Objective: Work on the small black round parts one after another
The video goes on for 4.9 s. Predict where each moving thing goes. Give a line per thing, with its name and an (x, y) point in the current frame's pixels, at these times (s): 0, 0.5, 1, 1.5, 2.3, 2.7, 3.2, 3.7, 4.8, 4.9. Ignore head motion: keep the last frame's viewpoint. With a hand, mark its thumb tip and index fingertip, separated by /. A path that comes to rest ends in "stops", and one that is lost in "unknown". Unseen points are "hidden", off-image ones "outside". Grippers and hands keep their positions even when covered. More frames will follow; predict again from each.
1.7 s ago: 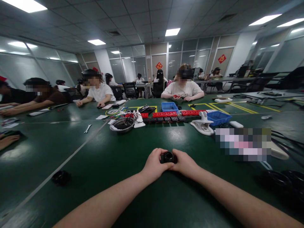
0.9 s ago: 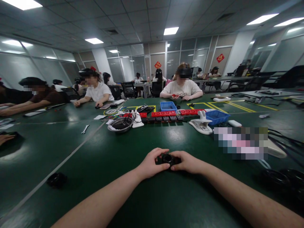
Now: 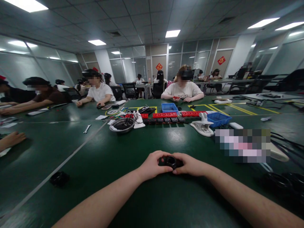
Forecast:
right hand: (175, 173)/(167, 162) (176, 173)/(172, 166) (172, 176)/(168, 159) (175, 171)/(170, 165) (173, 171)/(167, 159) (173, 169)/(169, 162) (169, 172)/(173, 162) (176, 171)/(170, 163) (168, 172)/(170, 162) (171, 175)/(166, 159)

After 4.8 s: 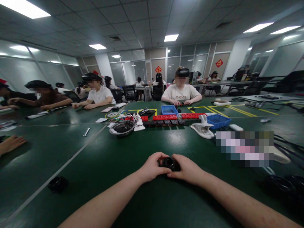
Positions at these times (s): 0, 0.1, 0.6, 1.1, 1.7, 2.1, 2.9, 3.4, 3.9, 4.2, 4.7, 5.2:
right hand: (169, 176)/(171, 165) (172, 179)/(167, 162) (175, 173)/(171, 168) (170, 174)/(173, 165) (175, 175)/(171, 168) (175, 175)/(172, 168) (177, 176)/(173, 169) (175, 175)/(172, 168) (168, 171)/(172, 164) (175, 175)/(169, 168) (175, 175)/(170, 168) (169, 173)/(174, 167)

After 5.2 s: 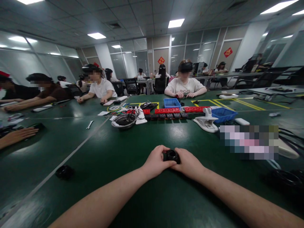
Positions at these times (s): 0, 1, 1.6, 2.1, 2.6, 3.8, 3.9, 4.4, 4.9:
right hand: (171, 164)/(175, 159) (176, 168)/(174, 160) (174, 171)/(169, 156) (177, 168)/(172, 161) (172, 163)/(175, 157) (177, 167)/(176, 159) (176, 169)/(176, 159) (170, 165)/(173, 154) (177, 166)/(170, 158)

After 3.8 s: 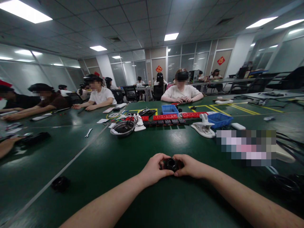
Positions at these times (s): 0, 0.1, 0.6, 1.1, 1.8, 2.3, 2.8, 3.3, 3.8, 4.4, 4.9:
left hand: (173, 174)/(171, 161) (174, 174)/(170, 161) (172, 170)/(168, 159) (171, 172)/(172, 159) (173, 171)/(168, 159) (171, 172)/(172, 159) (172, 167)/(166, 158) (171, 170)/(172, 158) (171, 171)/(171, 158) (173, 170)/(167, 160) (174, 174)/(169, 163)
right hand: (176, 175)/(174, 167) (175, 177)/(175, 167) (168, 173)/(171, 161) (175, 174)/(169, 166) (169, 172)/(171, 162) (175, 174)/(169, 168) (169, 168)/(174, 163) (174, 175)/(168, 160) (174, 175)/(171, 166) (168, 171)/(173, 162) (168, 168)/(169, 158)

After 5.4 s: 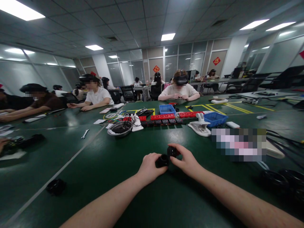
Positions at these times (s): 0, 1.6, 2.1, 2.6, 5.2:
black round outer collar: (162, 161) outside outside outside outside
small black threaded ring: (173, 151) (174, 159) (174, 159) (174, 159) hidden
left hand: (167, 168)/(165, 160) (186, 212)/(184, 188) (184, 203)/(185, 189) (184, 202)/(184, 188) (183, 198)/(182, 179)
right hand: (173, 158)/(169, 146) outside unknown

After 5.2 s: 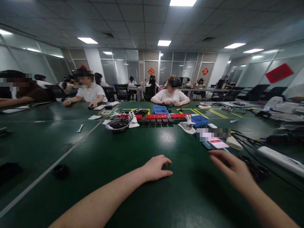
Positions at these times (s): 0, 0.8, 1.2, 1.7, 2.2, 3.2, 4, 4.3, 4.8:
black round fitting assembly: (60, 172) (61, 171) (111, 152) (157, 150) (159, 148) (159, 151) (160, 154) stops
left hand: (173, 172)/(173, 162) (68, 173)/(55, 173) (117, 156)/(112, 153) (163, 158)/(158, 146) (161, 153)/(161, 144) (163, 155)/(160, 150) (163, 159)/(162, 152) stops

